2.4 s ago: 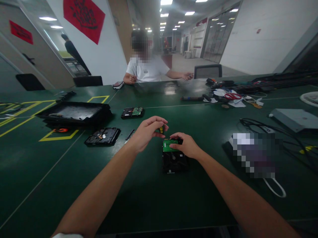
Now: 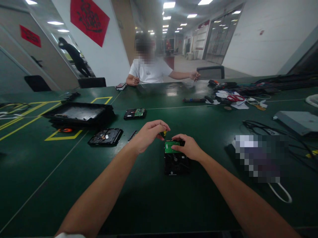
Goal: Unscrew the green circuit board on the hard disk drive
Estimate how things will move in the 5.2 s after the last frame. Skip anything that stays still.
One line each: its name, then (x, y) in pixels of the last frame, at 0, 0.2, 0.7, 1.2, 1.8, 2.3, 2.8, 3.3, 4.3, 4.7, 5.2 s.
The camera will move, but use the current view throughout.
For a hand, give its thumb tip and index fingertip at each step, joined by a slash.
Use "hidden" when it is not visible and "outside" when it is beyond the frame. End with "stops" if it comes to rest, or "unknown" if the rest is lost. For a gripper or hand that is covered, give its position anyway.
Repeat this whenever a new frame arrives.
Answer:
left hand: (167, 127)/(170, 130) (168, 127)/(171, 129) (167, 126)/(168, 128) (167, 125)/(169, 126) (166, 125)/(168, 125) (165, 125)/(170, 126) (165, 125)/(168, 127) (165, 124)/(166, 123) (164, 124)/(167, 127) (165, 123)/(167, 125) (166, 123)/(169, 125)

